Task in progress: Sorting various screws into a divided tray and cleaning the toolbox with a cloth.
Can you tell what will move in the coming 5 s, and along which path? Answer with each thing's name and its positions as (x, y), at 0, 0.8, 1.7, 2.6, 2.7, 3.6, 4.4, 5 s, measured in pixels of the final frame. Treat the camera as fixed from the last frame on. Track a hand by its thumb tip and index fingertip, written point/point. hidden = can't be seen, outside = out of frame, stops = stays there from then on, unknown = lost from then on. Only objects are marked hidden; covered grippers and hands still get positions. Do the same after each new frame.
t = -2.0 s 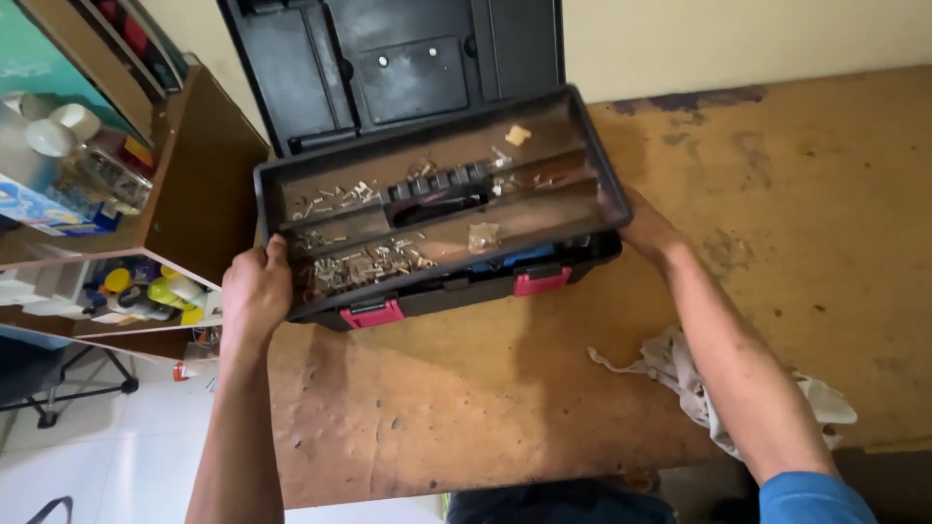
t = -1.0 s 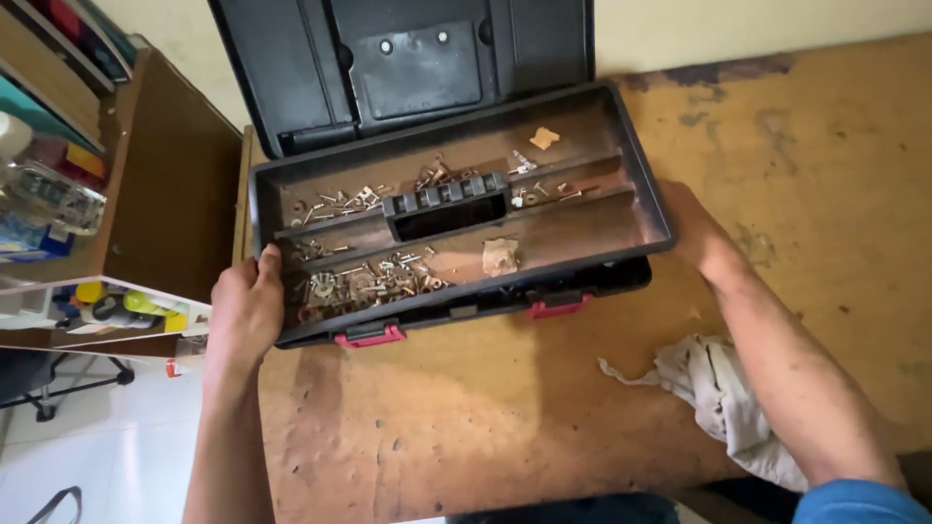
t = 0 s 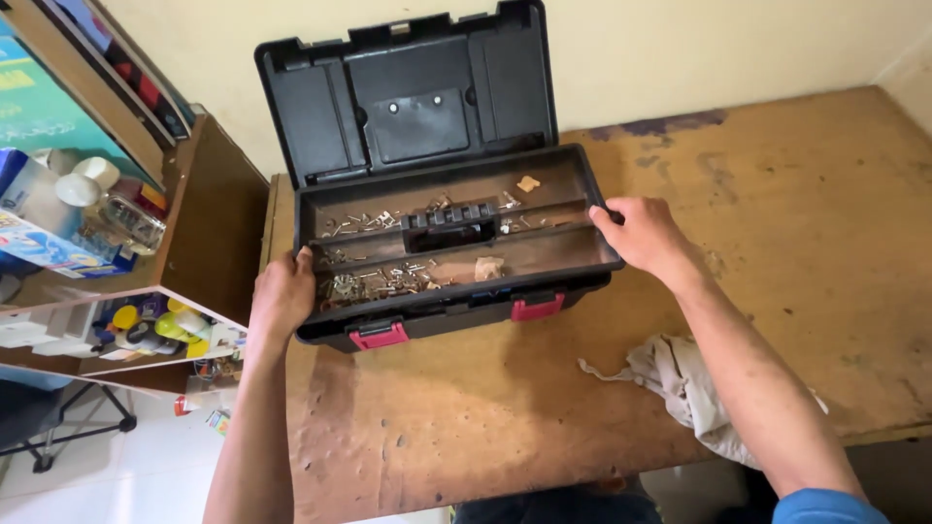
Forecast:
off-white cleaning cloth: (695, 390) (695, 390) (695, 390) (695, 390) (695, 390) (778, 291) (568, 264) (525, 272)
left hand: (307, 250)/(306, 269) (302, 258)/(291, 267) (304, 266)/(298, 270) (316, 262)/(296, 229) (315, 255)/(297, 232) (302, 249)/(285, 226) (313, 283)/(296, 249) (320, 280)/(301, 244)
right hand: (594, 214)/(613, 237) (582, 222)/(594, 238) (578, 230)/(596, 228) (569, 214)/(590, 198) (582, 203)/(604, 186) (816, 249)/(837, 205) (494, 268)/(461, 256) (526, 272)/(510, 247)

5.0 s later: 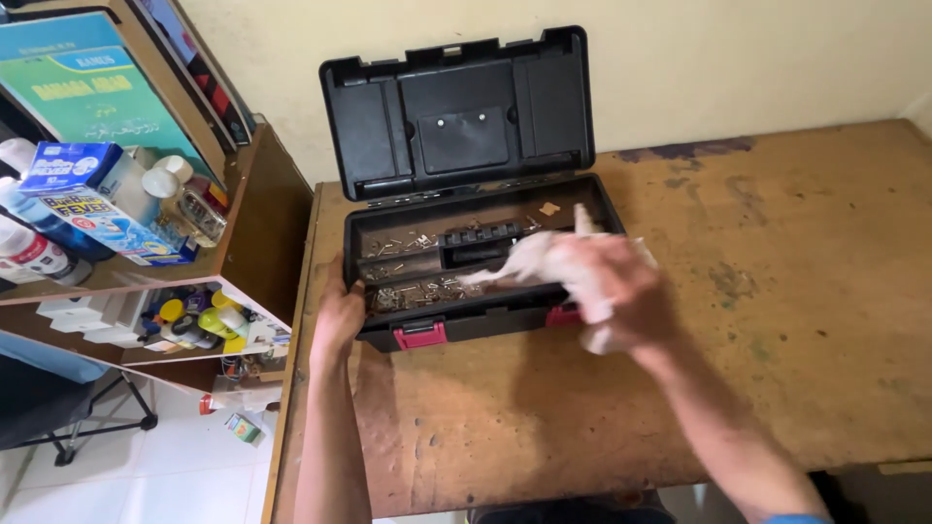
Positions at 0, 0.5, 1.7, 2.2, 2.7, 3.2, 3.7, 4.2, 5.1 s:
off-white cleaning cloth: (575, 272) (675, 283) (639, 282) (631, 295) (612, 257) (594, 244) (560, 238) (600, 215) (649, 269)
left hand: (367, 280)/(350, 247) (360, 281)/(346, 248) (366, 279)/(351, 250) (391, 267)/(377, 238) (526, 314)/(520, 278) (522, 310)/(517, 278) (516, 314)/(511, 277) (361, 242)/(345, 232) (347, 244)/(343, 229)
right hand: (572, 275)/(556, 252) (709, 223)/(694, 210) (613, 254)/(594, 238) (607, 253)/(580, 228) (585, 182)/(581, 159) (556, 194)/(542, 171) (514, 211)/(488, 189) (524, 206)/(524, 184) (634, 252)/(595, 215)

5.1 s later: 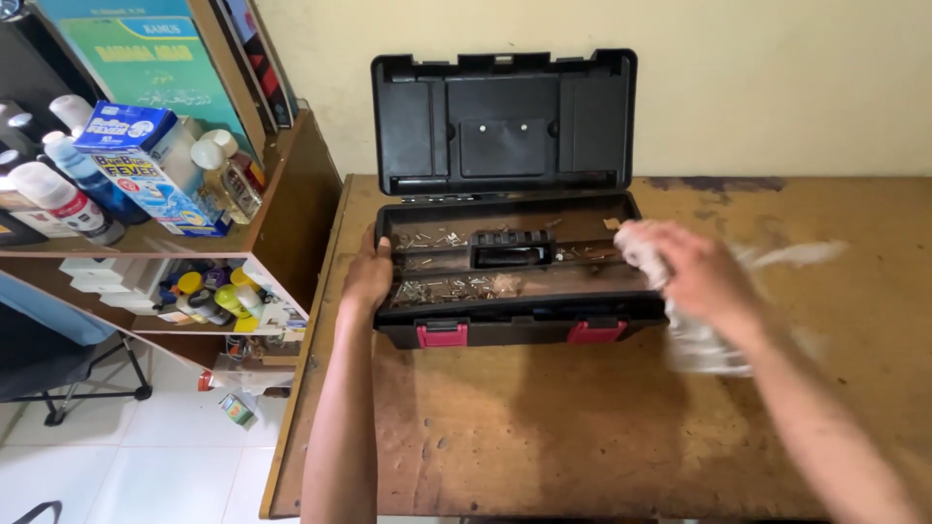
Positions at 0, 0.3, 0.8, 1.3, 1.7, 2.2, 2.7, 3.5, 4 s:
off-white cleaning cloth: (692, 298) (646, 295) (509, 308) (472, 323) (496, 320) (432, 299) (420, 272) (424, 257) (480, 235)
left hand: (382, 238)/(377, 222) (384, 238)/(377, 224) (333, 225)/(354, 225) (460, 316)/(424, 250) (452, 319)/(461, 291) (419, 290)/(408, 268) (409, 223)/(414, 213) (400, 216)/(401, 193) (489, 212)/(505, 204)
right hand: (670, 279)/(633, 239) (564, 301)/(548, 283) (403, 336)/(372, 302) (459, 315)/(451, 273) (619, 239)/(644, 212) (631, 245)/(635, 235) (637, 243)/(640, 240) (641, 247)/(642, 240) (643, 254)/(644, 247)

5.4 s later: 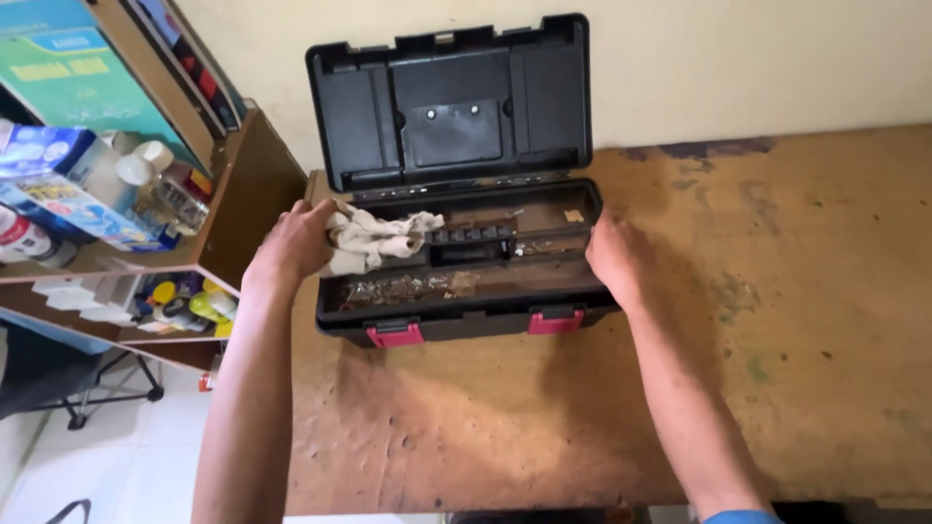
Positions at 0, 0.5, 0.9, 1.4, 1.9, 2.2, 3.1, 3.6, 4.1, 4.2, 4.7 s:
off-white cleaning cloth: (364, 240) (440, 261) (482, 269) (226, 272) (131, 342) (360, 296) (348, 282) (351, 292) (350, 275) (355, 283) (368, 288)
left hand: (333, 246)/(339, 216) (447, 283)/(440, 264) (451, 301)/(448, 271) (189, 278)/(131, 233) (235, 274)/(237, 276) (379, 306)/(331, 264) (354, 229)/(337, 215) (348, 252)/(329, 226) (348, 242)/(339, 212) (353, 270)/(344, 238) (386, 292)/(391, 276)
right hand: (597, 229)/(603, 229) (598, 232)/(608, 233) (597, 230)/(610, 225) (603, 231)/(613, 226) (606, 238)/(607, 231) (598, 233)/(607, 234) (597, 230)/(606, 229) (595, 230)/(606, 227) (594, 232)/(604, 222) (590, 230)/(600, 216) (586, 222)/(598, 202)

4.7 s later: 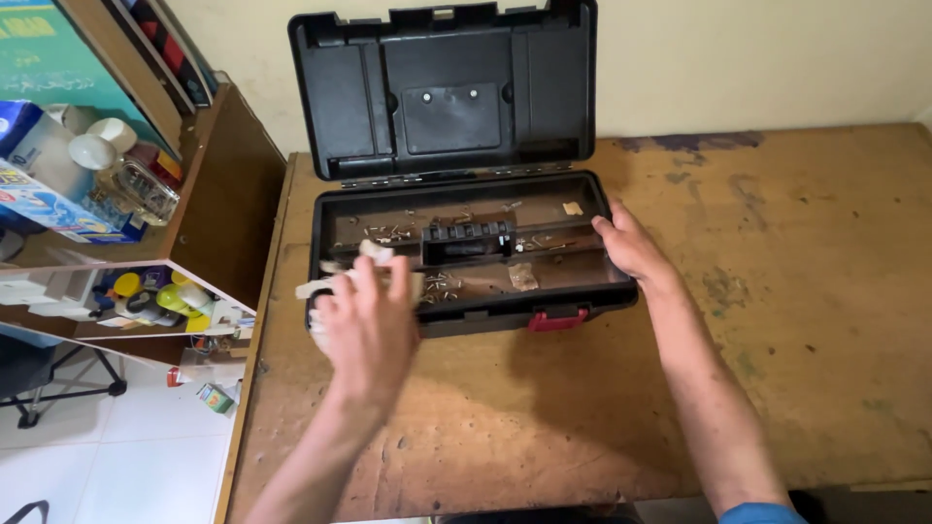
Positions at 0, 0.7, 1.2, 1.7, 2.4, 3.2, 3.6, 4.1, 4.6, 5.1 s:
off-white cleaning cloth: (364, 284) (419, 297) (554, 309) (470, 318) (492, 306) (309, 279) (303, 257) (340, 177) (443, 191) (440, 152)
left hand: (384, 288)/(389, 271) (467, 322)/(455, 303) (609, 341)/(612, 321) (523, 340)/(530, 330) (521, 354)/(540, 339) (308, 270)/(285, 249) (325, 260)/(326, 238) (368, 176)/(340, 141) (496, 185)/(496, 154) (448, 130)/(438, 103)
right hand: (588, 213)/(598, 191) (587, 217)/(595, 189) (589, 218)/(597, 194) (586, 216)/(593, 193) (589, 221)/(597, 191) (588, 219)/(593, 195) (587, 216)/(592, 211) (586, 211)/(592, 207) (589, 212)/(597, 194) (592, 215)/(593, 197)

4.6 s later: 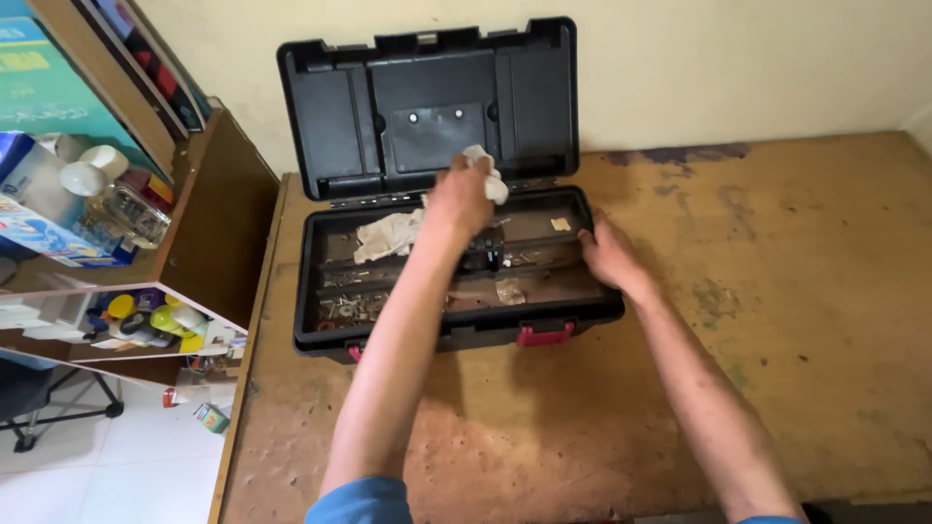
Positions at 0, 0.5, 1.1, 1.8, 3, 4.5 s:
off-white cleaning cloth: (430, 211) (423, 175) (482, 152) (493, 186) (566, 197) (542, 330)
left hand: (482, 205)/(481, 174) (430, 154)/(420, 128) (453, 132)/(442, 138) (320, 250)/(301, 238) (316, 261)/(298, 238) (314, 282)/(303, 244)
right hand: (574, 230)/(582, 212) (577, 232)/(578, 215) (504, 161)/(477, 151) (541, 202)/(494, 179) (604, 227)/(569, 195) (532, 338)/(525, 336)

